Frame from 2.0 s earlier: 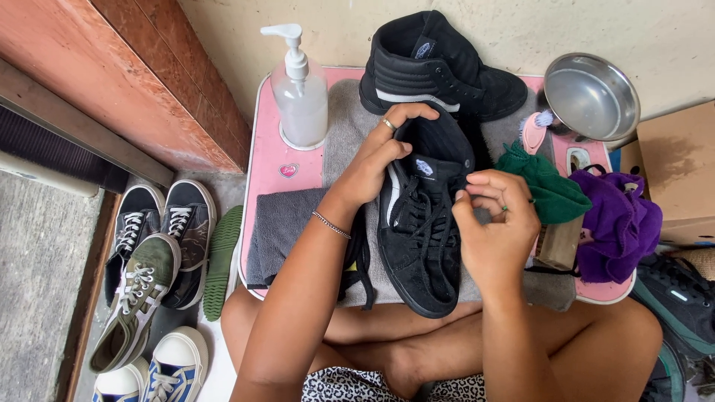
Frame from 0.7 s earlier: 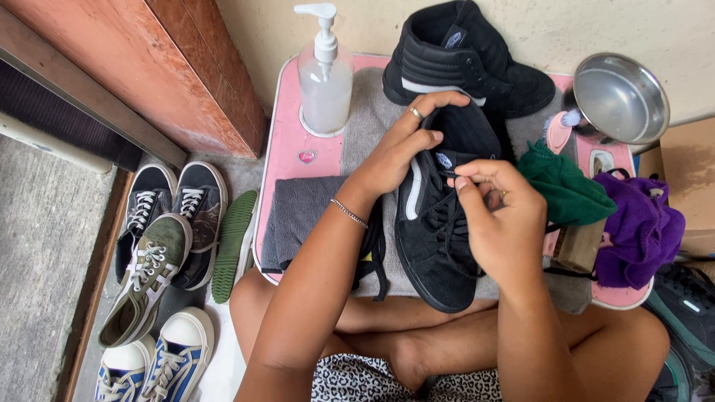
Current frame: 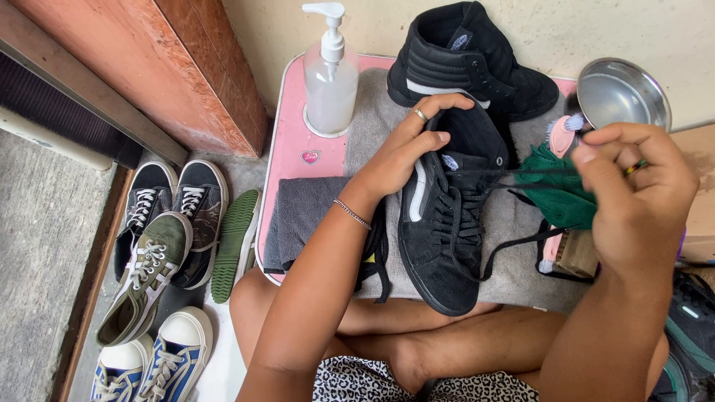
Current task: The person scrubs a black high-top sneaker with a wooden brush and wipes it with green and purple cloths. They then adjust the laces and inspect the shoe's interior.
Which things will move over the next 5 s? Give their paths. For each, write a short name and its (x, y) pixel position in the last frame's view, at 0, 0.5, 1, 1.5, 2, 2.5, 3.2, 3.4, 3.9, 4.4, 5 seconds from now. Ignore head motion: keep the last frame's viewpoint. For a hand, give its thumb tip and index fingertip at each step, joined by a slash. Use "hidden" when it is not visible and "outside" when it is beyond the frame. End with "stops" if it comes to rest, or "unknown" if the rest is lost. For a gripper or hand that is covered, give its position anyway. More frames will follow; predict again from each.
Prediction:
black high-top sneaker: (449, 210) (451, 210) (449, 209) (451, 210) (446, 202) (441, 200) (440, 203) (438, 203) (432, 201) (443, 202) (445, 200)
black shoelace: (469, 203) (470, 206) (462, 217) (462, 217) (459, 210) (454, 198) (451, 205) (452, 205) stops
left hand: (444, 137)/(470, 106) (433, 148)/(472, 108) (437, 143)/(469, 107) (454, 140)/(472, 102) (451, 139)/(473, 102) (462, 129)/(451, 115) (476, 166)/(471, 106) (476, 164)/(470, 105) (477, 167)/(470, 105) (466, 143)/(461, 103) (446, 144)/(439, 118)
right hand: (582, 146)/(590, 143) (611, 164)/(608, 167) (491, 164)/(493, 169) (557, 222)/(567, 205) (440, 195)/(455, 196) (447, 191)/(451, 197) (463, 182)/(468, 196) (455, 193)/(463, 196) (460, 192)/(465, 188) (435, 207)/(458, 203) (432, 214)/(444, 215)

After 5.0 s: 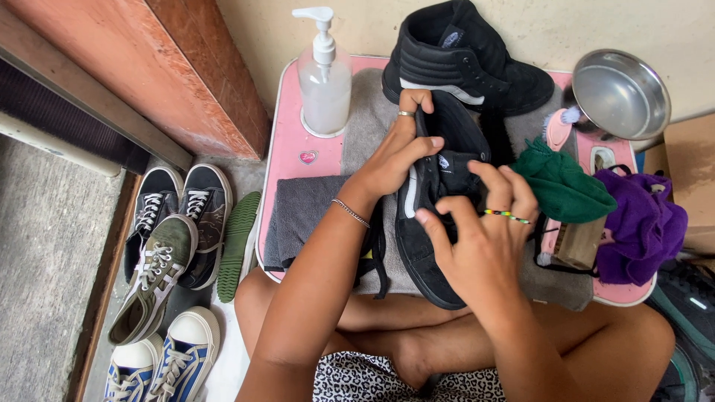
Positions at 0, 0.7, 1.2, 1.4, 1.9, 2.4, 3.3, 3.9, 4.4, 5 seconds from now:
black shoelace: (449, 203) (445, 213) (430, 206) (439, 219) (432, 204) (444, 216) (453, 219) stops
left hand: (437, 141)/(431, 116) (436, 136)/(425, 117) (441, 132)/(427, 106) (438, 132)/(425, 110) (438, 130)/(426, 103) (425, 136)/(422, 112) (421, 134)/(424, 102) (421, 136)/(418, 108) stops
right hand: (424, 210)/(436, 211) (421, 246)/(429, 240) (378, 252)/(382, 263) (390, 350)/(405, 355) (414, 187)/(428, 196) (419, 355)/(401, 320) (509, 190)/(502, 175) (480, 201)/(487, 208) (482, 197)/(478, 194) (510, 201)/(511, 192)

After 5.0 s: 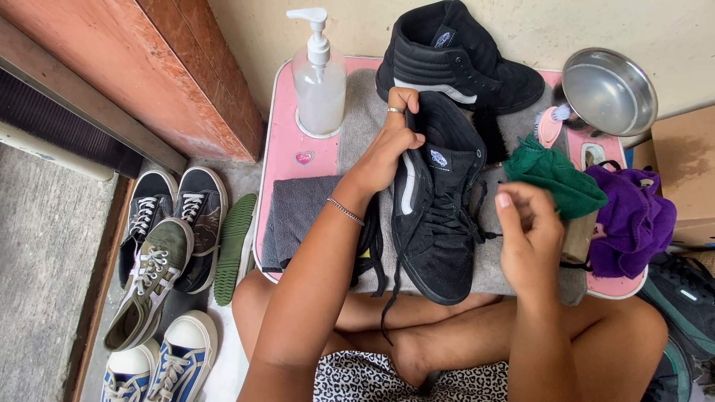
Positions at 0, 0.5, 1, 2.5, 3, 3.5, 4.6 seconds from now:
black shoelace: (451, 217) (462, 204) (450, 210) (446, 214) (449, 213) (446, 214) (465, 201)
left hand: (417, 136)/(412, 108) (414, 138)/(411, 114) (414, 139)/(412, 112) (414, 140)/(436, 92) (412, 140)/(436, 92) (411, 143)/(435, 103) (412, 143)/(436, 104)
right hand: (503, 196)/(503, 187) (626, 235)/(617, 228) (486, 177)/(484, 176) (458, 190)/(461, 174) (461, 191)/(468, 192) (447, 189)/(458, 182) (532, 187)/(545, 175)

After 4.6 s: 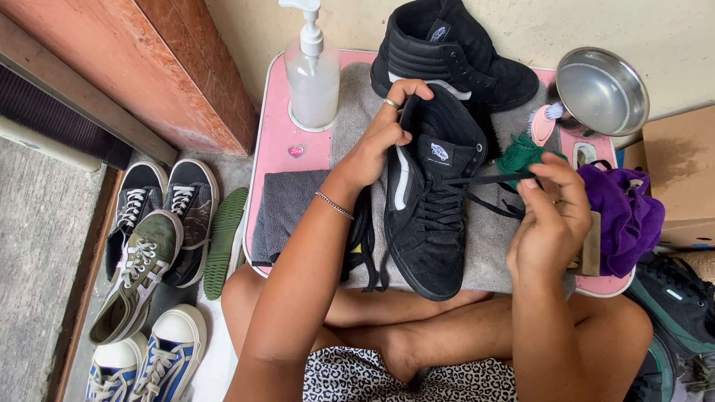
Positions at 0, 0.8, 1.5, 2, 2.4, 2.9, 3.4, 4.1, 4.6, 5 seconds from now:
black high-top sneaker: (431, 197) (430, 195) (429, 196) (428, 192) (421, 194) (423, 193) (423, 198) (429, 193) (429, 187) (435, 181)
black shoelace: (458, 199) (458, 200) (458, 203) (431, 212) (428, 215) (425, 214) (434, 212) (441, 207) (430, 205) (468, 194)
left hand: (404, 139)/(429, 99) (403, 138)/(428, 99) (404, 139)/(429, 98) (419, 128)/(435, 91) (427, 124)/(432, 91) (431, 124)/(434, 90) (436, 120)/(425, 102) (432, 112)/(408, 104) (425, 107)/(403, 103) (415, 104)/(392, 100)
right hand: (525, 185)/(538, 172) (640, 168)/(634, 168) (609, 184)/(598, 186) (426, 196)/(430, 189) (435, 199)/(432, 204) (426, 196)/(426, 200) (441, 235)/(448, 242) (449, 206)/(458, 188) (398, 346)/(403, 359) (550, 244)/(558, 240)

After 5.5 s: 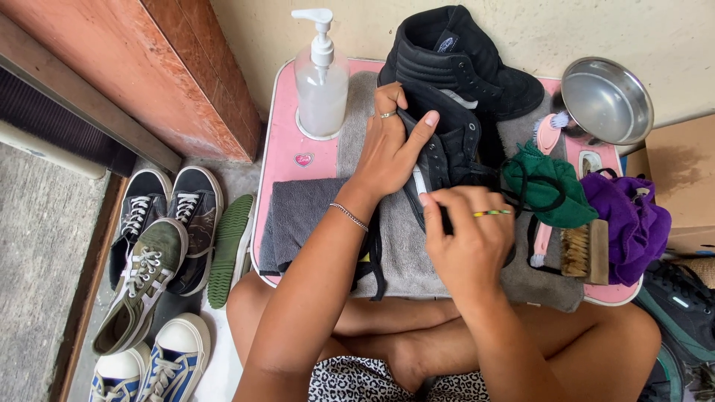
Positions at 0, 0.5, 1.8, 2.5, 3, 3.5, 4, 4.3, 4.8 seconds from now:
black high-top sneaker: (452, 176) (451, 182) (441, 200) stops
black shoelace: (474, 181) (468, 193) (460, 207) (456, 212) (455, 217) (460, 215) (461, 226) (463, 224) (470, 227)
left hand: (429, 115)/(402, 109) (423, 123)/(408, 106) (409, 138)/(426, 110) (409, 138)/(426, 111) (407, 138)/(418, 111) (409, 139)/(419, 113) (409, 138)/(415, 113) stops
right hand: (425, 195)/(431, 198) (352, 311)/(371, 309) (562, 165)/(525, 163) (471, 191)/(482, 178) (474, 214)/(497, 230) (481, 203)/(486, 205) (465, 257)/(483, 262) (472, 262)/(501, 283) (535, 331)/(520, 310)

